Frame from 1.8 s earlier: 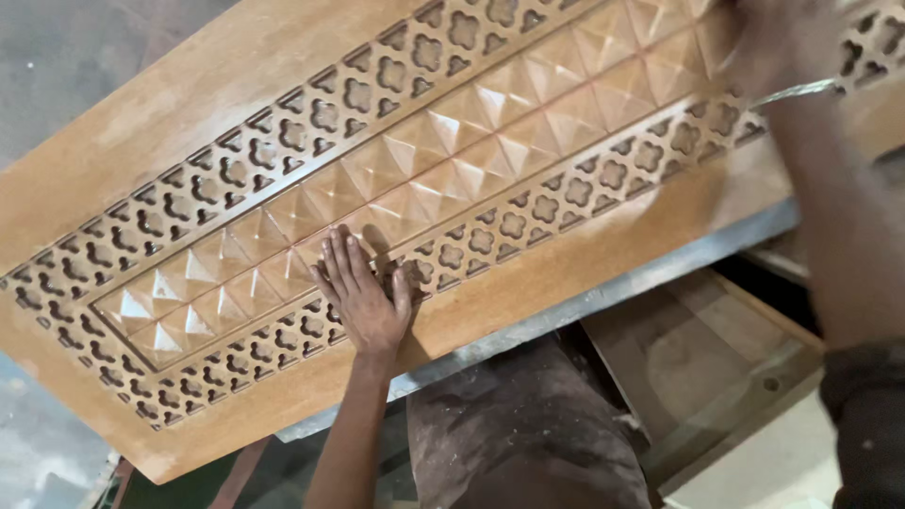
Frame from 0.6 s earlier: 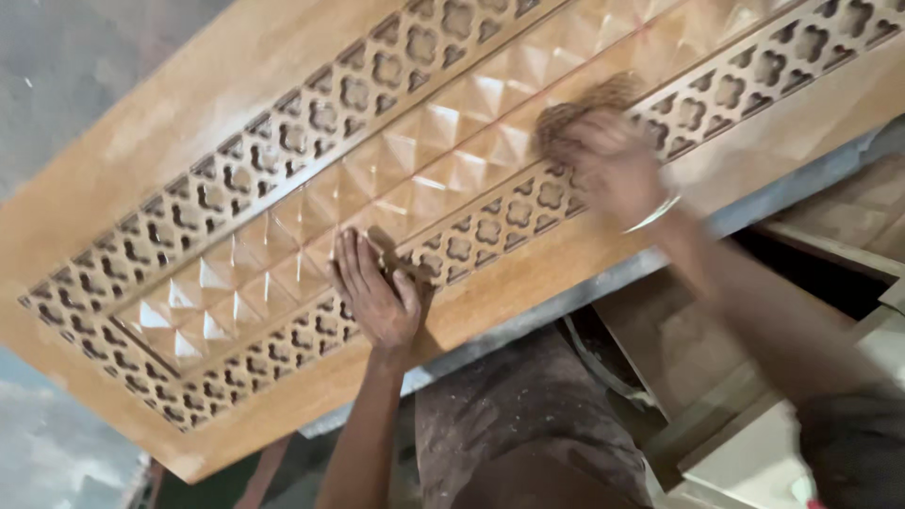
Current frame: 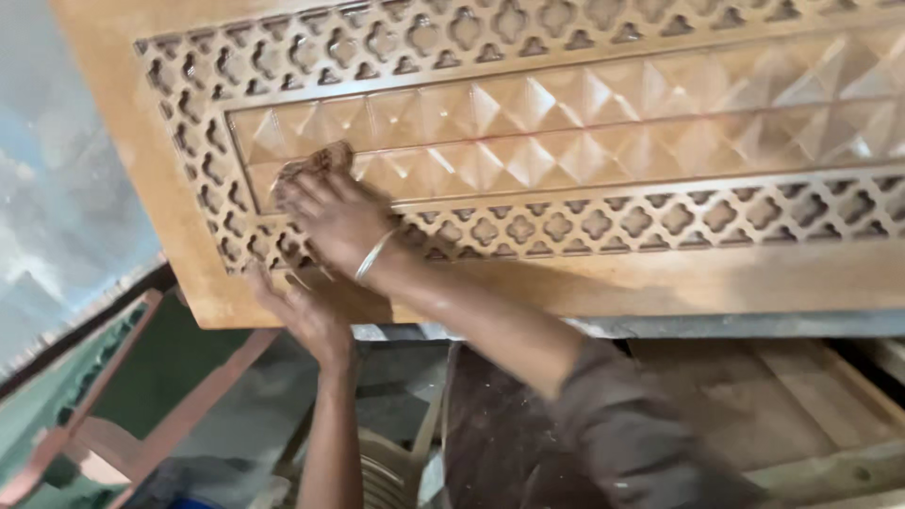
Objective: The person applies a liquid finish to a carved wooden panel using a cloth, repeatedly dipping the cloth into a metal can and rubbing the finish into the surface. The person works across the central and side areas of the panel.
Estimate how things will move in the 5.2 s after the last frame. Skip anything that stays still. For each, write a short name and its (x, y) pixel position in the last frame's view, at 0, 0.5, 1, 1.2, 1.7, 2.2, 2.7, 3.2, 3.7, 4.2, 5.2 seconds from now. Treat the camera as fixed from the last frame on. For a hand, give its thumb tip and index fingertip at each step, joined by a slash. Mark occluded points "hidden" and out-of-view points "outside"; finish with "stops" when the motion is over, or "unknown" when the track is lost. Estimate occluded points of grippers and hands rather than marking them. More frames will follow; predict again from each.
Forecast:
brown striped floral cloth: (311, 173) (494, 147) (278, 174) (245, 113) (278, 157) (264, 187) (751, 173) outside outside outside outside
left hand: (289, 283)/(256, 262) (314, 238)/(264, 213) (267, 261)/(228, 234) (268, 260)/(234, 231) (276, 263)/(235, 233) (266, 281)/(211, 253) (467, 242)/(434, 181) (766, 229)/(784, 153) (763, 210)/(771, 148) (761, 205)/(770, 145) (768, 202)/(783, 141)
right hand: (314, 220)/(294, 189) (496, 195)/(463, 164) (286, 208)/(247, 192) (268, 160)/(231, 145) (288, 198)/(254, 174) (283, 234)/(248, 212) (725, 208)/(716, 168) outside outside unknown

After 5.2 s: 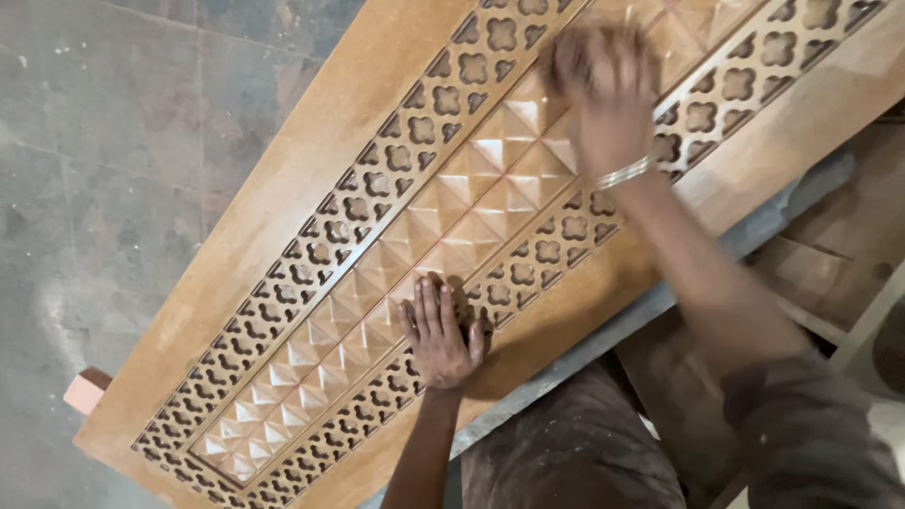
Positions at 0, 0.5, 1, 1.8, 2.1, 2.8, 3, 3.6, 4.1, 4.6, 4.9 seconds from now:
brown striped floral cloth: (594, 57) (408, 179) (419, 285) (437, 465) outside outside outside outside outside outside outside
left hand: (472, 318)/(440, 285) (474, 321)/(441, 286) (476, 319)/(445, 284) (445, 507)/(415, 485) outside outside outside outside outside outside outside
right hand: (593, 96)/(581, 69) (428, 229)/(399, 201) unknown

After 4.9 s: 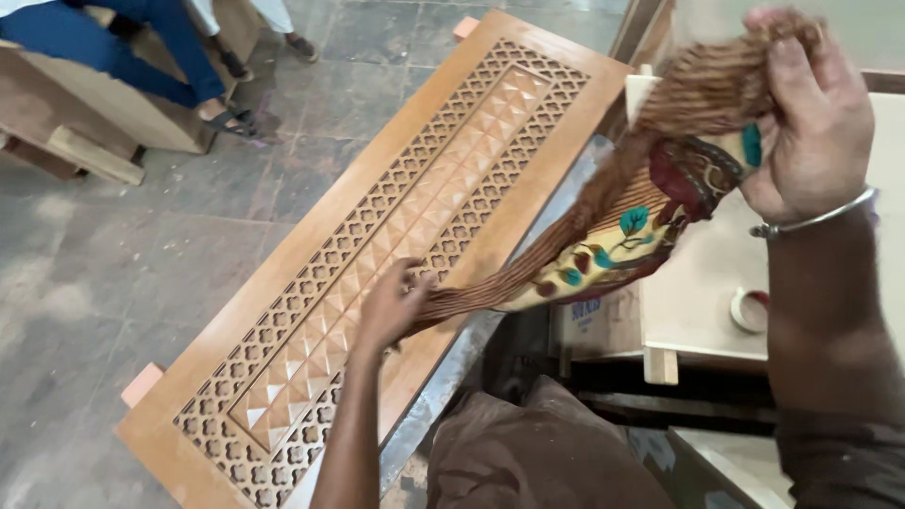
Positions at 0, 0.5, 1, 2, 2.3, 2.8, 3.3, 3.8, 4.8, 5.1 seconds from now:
brown striped floral cloth: (643, 205) (684, 218) (663, 208) (523, 245) (539, 156) (497, 236) (500, 279) (439, 326) (463, 304) (501, 264)
left hand: (427, 278)/(416, 262) (512, 215)/(527, 208) (508, 174)/(525, 188) (395, 224)/(403, 208) (374, 248)/(363, 237) (436, 249)/(450, 234) (483, 268)/(485, 252) (402, 318)/(418, 307) (435, 285)/(434, 278) (478, 271)/(471, 263)
right hand: (786, 54)/(761, 50) (896, 18)/(853, 8) (884, 118)/(852, 94) (587, 164)/(575, 146) (554, 126)/(537, 109) (535, 232)/(522, 203) (557, 255)/(509, 264) (473, 276)/(442, 292) (472, 291)/(459, 276) (506, 263)/(502, 244)

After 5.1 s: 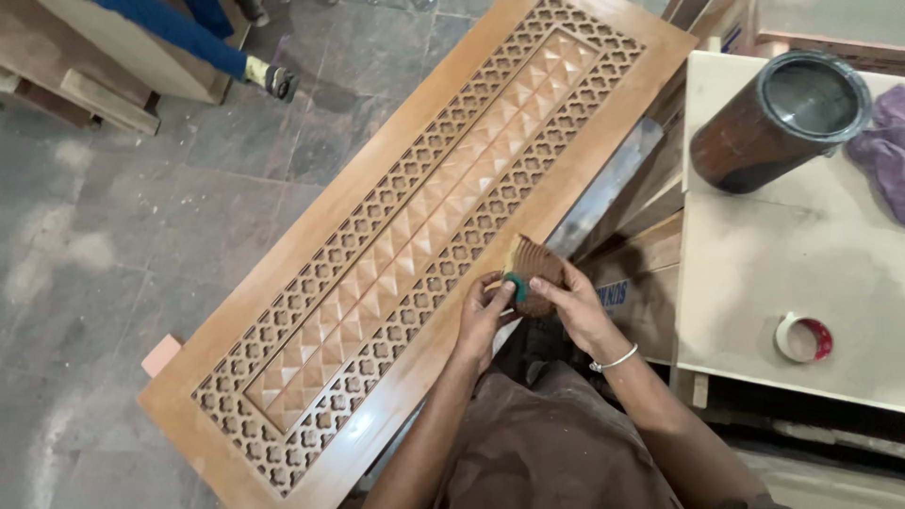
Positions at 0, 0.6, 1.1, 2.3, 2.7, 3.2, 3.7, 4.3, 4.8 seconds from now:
brown striped floral cloth: (533, 277) (725, 211) (737, 226) (538, 228) (395, 389) (314, 394) (260, 431) (233, 428) (263, 387)
metal can of finish: (778, 120) (778, 120) (782, 122) (463, 318) (356, 427) (289, 415) (251, 419) (251, 427) (216, 410)
left hand: (507, 283)/(499, 270) (660, 182)/(650, 190) (767, 107)/(729, 90) (439, 349)/(403, 327) (334, 456)/(298, 431) (267, 449)/(237, 424) (223, 434)/(204, 397) (215, 430)/(208, 389) (189, 390)/(197, 357)
right hand: (540, 279)/(536, 254) (770, 207)/(719, 196) (752, 232)/(730, 221) (571, 207)/(526, 208) (396, 377)/(384, 364) (314, 388)/(310, 371) (254, 430)/(264, 394) (241, 447)/(239, 414) (267, 389)/(269, 384)

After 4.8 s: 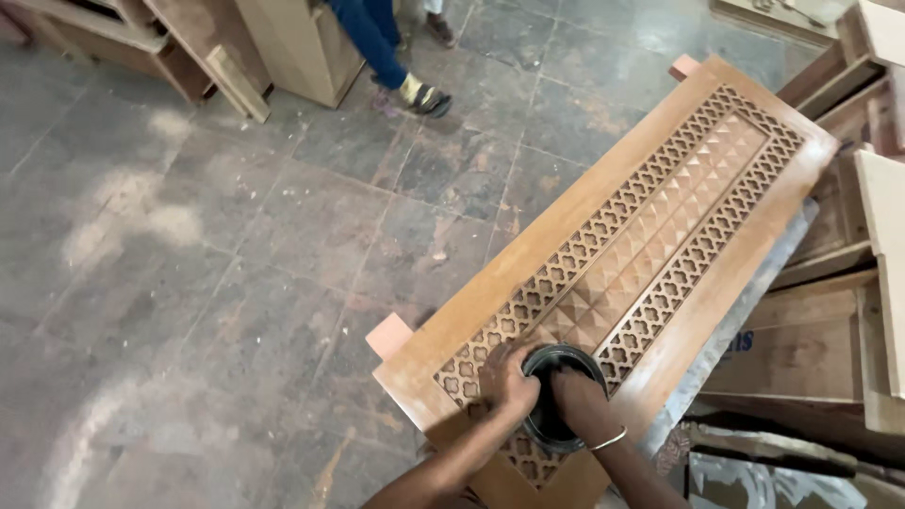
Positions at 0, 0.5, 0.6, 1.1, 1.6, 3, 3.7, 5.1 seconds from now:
brown striped floral cloth: (552, 385) (555, 382) (549, 377) (553, 372) (521, 374) (487, 343) (431, 286) (407, 323)
metal can of finish: (557, 397) (559, 401) (555, 395) (522, 368) (505, 359) stops
left hand: (525, 375)/(538, 343) (532, 374)/(547, 346) (530, 371)/(545, 342) (498, 339)/(517, 314) (483, 331)/(508, 310) (448, 316)/(455, 320) (472, 272)/(475, 285) (422, 324)/(412, 337)
right hand: (559, 387)/(556, 382) (549, 388)/(549, 371) (538, 389)/(540, 369) (562, 366)/(559, 370) (537, 366)/(527, 350) (473, 343)/(501, 342) (427, 305)/(440, 311) (409, 313)/(401, 330)

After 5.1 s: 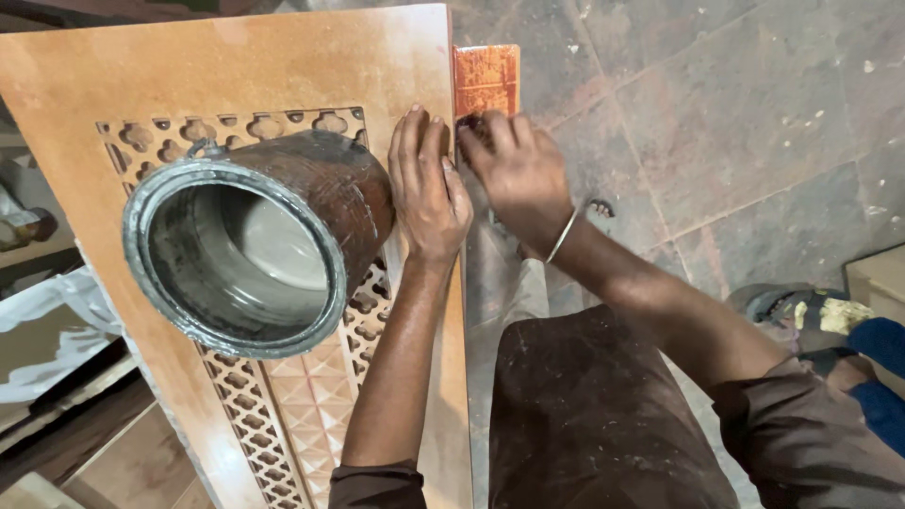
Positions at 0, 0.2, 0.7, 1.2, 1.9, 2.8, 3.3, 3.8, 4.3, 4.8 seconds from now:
brown striped floral cloth: (474, 130) (466, 31) outside (455, 39) (476, 292) (461, 165) (484, 434) (468, 370) (471, 427) outside
left hand: (444, 153)/(435, 116) (445, 149)/(436, 112) (454, 154)/(420, 106) (460, 148)/(416, 97) (449, 229)/(431, 184) (456, 350)/(425, 314) (447, 354)/(430, 321) (441, 472)/(419, 452) outside/(401, 491) outside/(409, 488)
right hand: (487, 148)/(470, 110) (487, 56)/(478, 33) (478, 49)/outside (469, 77)/outside (489, 315)/(478, 270) (465, 176)/(466, 153) (486, 444)/(479, 415) (482, 391)/(478, 378) (484, 435)/(479, 433) outside

